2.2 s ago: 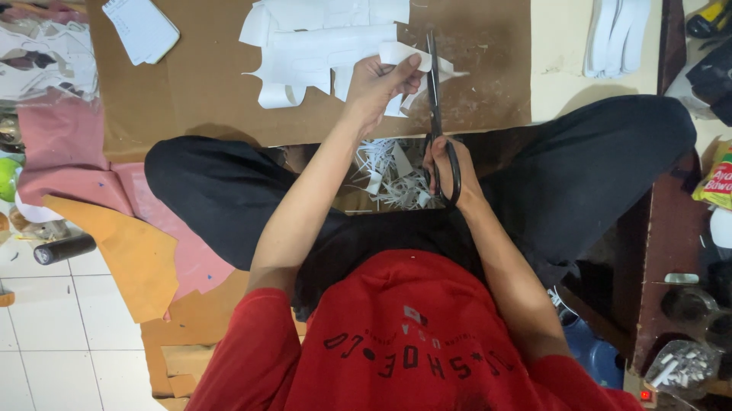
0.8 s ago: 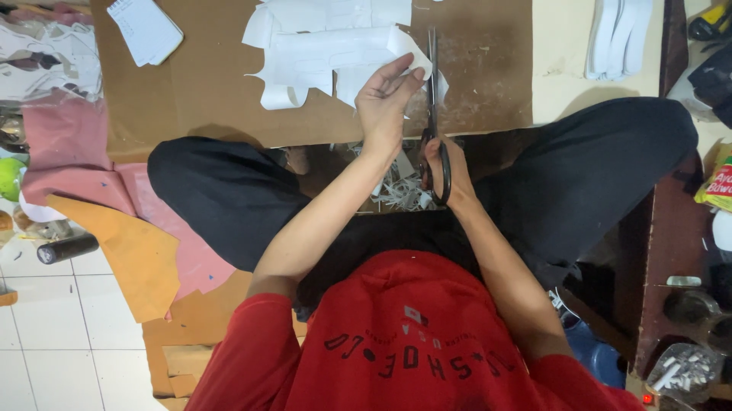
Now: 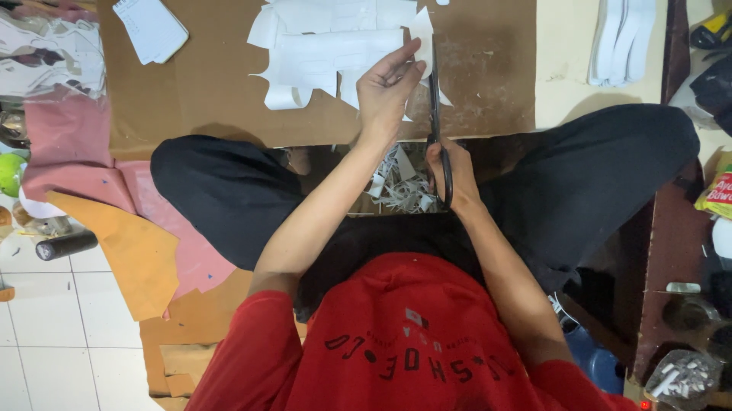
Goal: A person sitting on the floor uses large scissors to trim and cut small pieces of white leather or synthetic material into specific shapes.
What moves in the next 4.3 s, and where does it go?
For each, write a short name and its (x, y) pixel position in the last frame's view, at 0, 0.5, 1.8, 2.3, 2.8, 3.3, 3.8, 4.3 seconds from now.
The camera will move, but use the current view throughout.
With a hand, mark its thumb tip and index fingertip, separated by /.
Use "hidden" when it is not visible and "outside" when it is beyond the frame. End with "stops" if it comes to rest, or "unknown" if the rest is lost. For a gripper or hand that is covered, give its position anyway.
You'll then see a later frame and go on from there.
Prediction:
small narrow white leather piece: (423, 39) (425, 34) (435, 59) (435, 74) (431, 71) (427, 69) (419, 65) (415, 66)
left hand: (421, 70)/(416, 45) (421, 68)/(417, 42) (431, 76)/(420, 43) (436, 75)/(436, 80) (430, 69)/(434, 74) (426, 65)/(429, 70) (424, 62)/(428, 65) (430, 69)/(432, 68)

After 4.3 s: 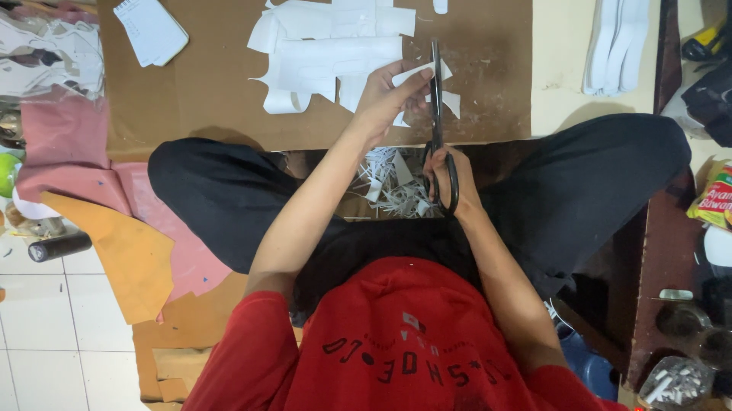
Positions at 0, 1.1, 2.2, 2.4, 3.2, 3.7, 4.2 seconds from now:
large black scissors: (438, 130) (441, 129) (451, 127) (458, 123) (478, 120) (499, 107) (467, 110)
small narrow white leather piece: (414, 74) (415, 68) (427, 47) (439, 16) (443, 7) stops
squarish white leather sheet: (421, 108) (421, 108) (421, 108) (421, 108) (433, 114) (454, 107) (413, 95)
left hand: (428, 77)/(429, 76) (423, 80)/(425, 80) (425, 59)/(420, 59) (432, 30)/(426, 26) (412, 125)/(444, 78) (405, 114)/(429, 103) (406, 103)/(410, 84)
right hand: (438, 152)/(429, 169) (446, 153)/(431, 166) (457, 134)/(438, 162) (462, 134)/(441, 161) (488, 132)/(455, 154) (465, 120)/(464, 137) (447, 128)/(437, 138)

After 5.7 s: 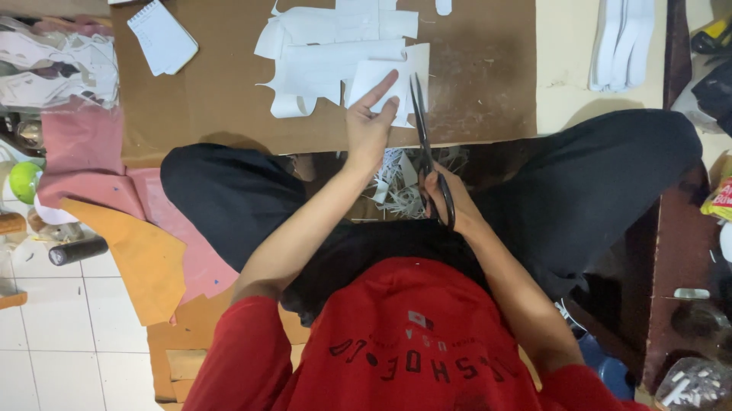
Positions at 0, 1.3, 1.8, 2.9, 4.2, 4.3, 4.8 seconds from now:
large black scissors: (427, 154) (477, 114) (497, 100) (417, 139) stops
squarish white leather sheet: (387, 88) (431, 120) (454, 126) (414, 65) (418, 70) (418, 70) (424, 74)
left hand: (395, 105)/(394, 75) (415, 110)/(414, 109) (432, 130)/(427, 110) (401, 89)/(394, 57) (406, 94)/(399, 61) (405, 95)/(400, 62) (410, 100)/(404, 67)
right hand: (431, 175)/(422, 190) (430, 139)/(452, 132) (447, 117)/(469, 118) (414, 161)/(408, 169) (418, 155)/(417, 180) (417, 155)/(418, 181) (429, 157)/(412, 176)

